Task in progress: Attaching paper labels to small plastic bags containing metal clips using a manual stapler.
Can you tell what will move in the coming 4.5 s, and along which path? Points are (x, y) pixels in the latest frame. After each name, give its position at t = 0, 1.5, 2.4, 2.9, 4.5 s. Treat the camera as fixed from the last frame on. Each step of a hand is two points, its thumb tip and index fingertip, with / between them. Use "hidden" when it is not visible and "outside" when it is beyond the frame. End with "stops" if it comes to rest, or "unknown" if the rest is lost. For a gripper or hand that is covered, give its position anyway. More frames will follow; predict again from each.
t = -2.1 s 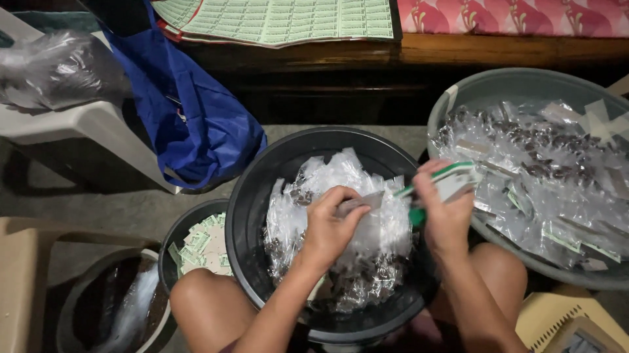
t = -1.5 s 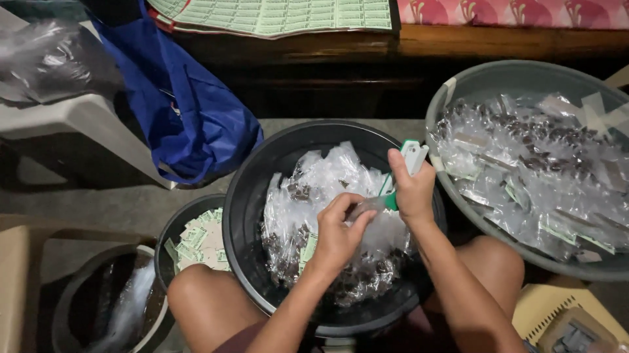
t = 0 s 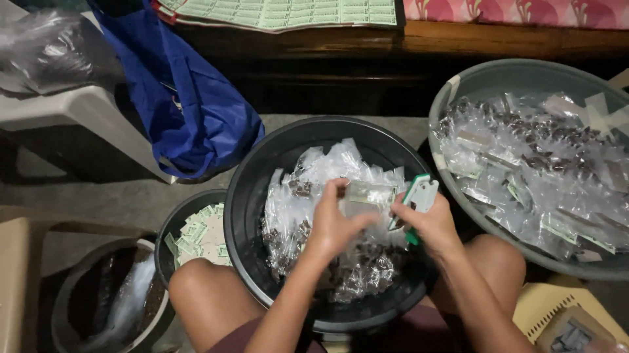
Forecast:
green and white stapler: (417, 201) (415, 207) (418, 217) (419, 200) hidden
bunch of clear bags with paper label: (371, 201) (357, 194) (380, 216) (394, 228) hidden
left hand: (380, 219)/(345, 186) (348, 200)/(347, 191) (375, 232)/(371, 163) (399, 252)/(400, 227) (316, 259)/(304, 242)
right hand: (387, 209)/(398, 201) (390, 216)/(400, 206) (392, 218)/(399, 211) (413, 221)/(411, 198) unknown

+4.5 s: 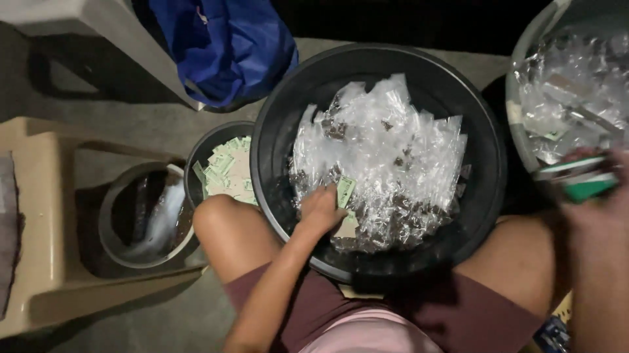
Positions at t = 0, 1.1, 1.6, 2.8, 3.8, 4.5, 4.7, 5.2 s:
green and white stapler: hidden (520, 155) (484, 154) (527, 150) (485, 155) (479, 148) (473, 144) (519, 146)
bunch of clear bags with green paper label: (345, 191) (475, 150) (432, 154) (416, 173) (434, 164) (432, 154) (429, 152) (445, 157)
left hand: (345, 213)/(334, 193) (377, 161)/(370, 163) (391, 129)/(379, 126) (421, 182)/(427, 155) (385, 119)/(383, 122) (375, 121)/(372, 124) (382, 109)/(378, 109) (387, 43)/(382, 30)

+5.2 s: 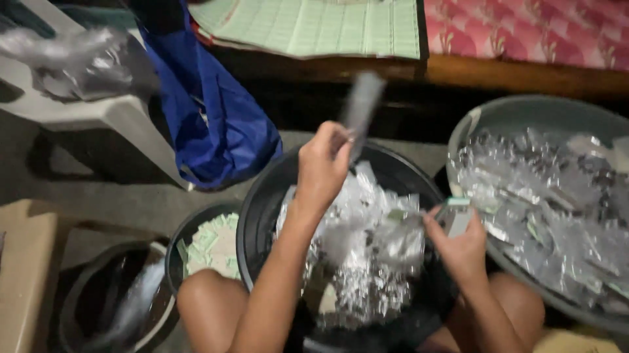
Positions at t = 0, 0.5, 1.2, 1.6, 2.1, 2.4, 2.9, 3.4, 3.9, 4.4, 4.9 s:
green and white stapler: (456, 218) (429, 190) (455, 202) (461, 204) (436, 202) (438, 199) (460, 217) (460, 230) (443, 230) (410, 202) (432, 208)
bunch of clear bags with green paper label: (403, 227) (397, 206) (394, 208) (395, 221) (393, 223) (395, 200) (417, 210) (416, 222) (402, 228) (370, 204) (384, 228)
left hand: (348, 146)/(343, 138) (383, 217)/(373, 204) (395, 224)/(393, 201) (388, 226)/(382, 220) (384, 227)/(380, 217) (380, 188)/(379, 180) (324, 231)/(323, 229) (347, 229)/(337, 227) (341, 209)/(337, 209) (373, 241)/(371, 231) (389, 216)/(397, 213)
right hand: (422, 221)/(435, 214) (408, 189)/(422, 186) (410, 203)/(427, 197) (440, 184)/(442, 192) (409, 196)/(420, 201) (412, 203)/(429, 198) (432, 220)/(450, 222) (430, 232)/(449, 227) (416, 237)/(431, 228) (385, 213)/(399, 201) (399, 220)/(410, 207)

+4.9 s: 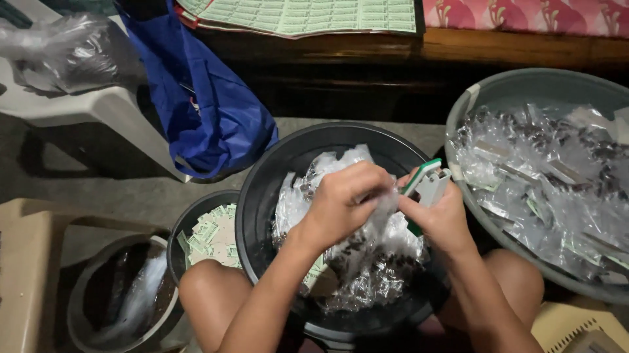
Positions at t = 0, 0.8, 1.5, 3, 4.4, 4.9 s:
green and white stapler: (427, 185) (417, 171) (417, 178) (397, 217) (487, 176) outside
bunch of clear bags with green paper label: (378, 208) (381, 214) (387, 215) (377, 218) (432, 226) (621, 105)
left hand: (383, 196)/(390, 192) (393, 217)/(389, 206) (380, 220)/(375, 216) (377, 229)/(369, 202) (392, 280)/(390, 266) (347, 276)/(352, 264)
right hand: (394, 199)/(405, 186) (403, 162)/(406, 177) (405, 169)/(412, 173) (390, 227)/(394, 213) (470, 191)/(482, 178) outside

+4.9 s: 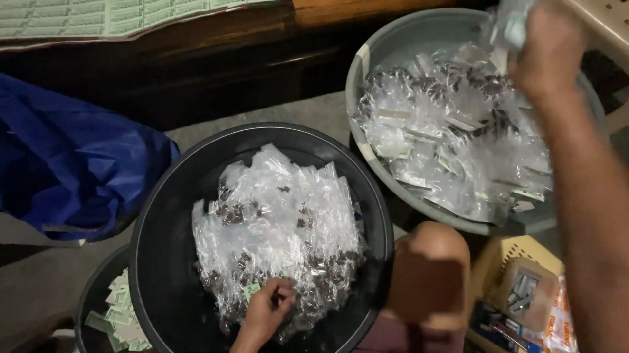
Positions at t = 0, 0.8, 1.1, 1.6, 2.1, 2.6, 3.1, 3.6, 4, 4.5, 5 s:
green and white stapler: (514, 27) (432, 191) (382, 207) (344, 218) (362, 199) (333, 200) (323, 205) (335, 216) (330, 210) (322, 209) (318, 210)
small clear bag with green paper label: hidden (265, 283) (271, 298) (325, 226) (337, 206) (300, 206) (268, 224) (297, 219) (304, 234) (309, 242) (314, 253)
left hand: (291, 301)/(293, 285) (249, 299)/(249, 277) (265, 295)/(264, 299) (278, 255)/(278, 248) (254, 229)/(257, 231) (223, 210)/(216, 208) (260, 263)/(220, 234) (278, 257)/(272, 252) (302, 256)/(292, 250) (303, 249)/(295, 241) (319, 267)/(309, 257)
right hand: (518, 56)/(528, 41) (417, 183)/(412, 176) (362, 223)/(376, 209) (328, 232)/(337, 216) (340, 209)/(354, 196) (307, 220)/(321, 201) (291, 230)/(303, 208) (313, 220)/(321, 195) (317, 191)/(321, 194) (302, 215)/(310, 201) (304, 202)/(310, 209)

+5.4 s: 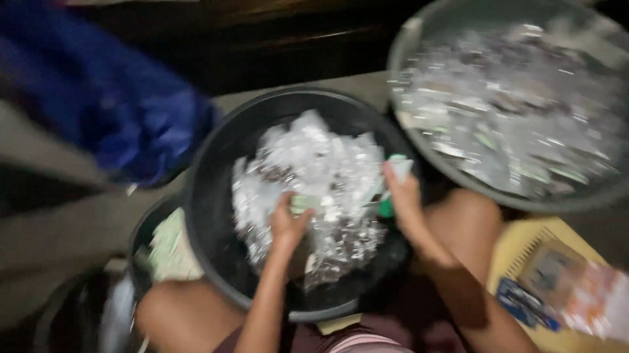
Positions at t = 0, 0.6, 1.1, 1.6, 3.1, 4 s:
green and white stapler: (395, 176) (360, 240) (355, 259) (333, 256) (332, 270) (329, 280)
small clear bag with green paper label: (305, 205) (366, 190) stops
left hand: (316, 213)/(298, 197) (321, 204)/(323, 220) (348, 234)/(358, 236) (329, 245)/(334, 249) (332, 252)/(333, 254) (333, 252)/(336, 252)
right hand: (382, 167)/(384, 174) (386, 271)/(372, 246) (498, 279)/(477, 262) (527, 271)/(538, 263) (553, 272)/(549, 266) (544, 268)/(550, 277)

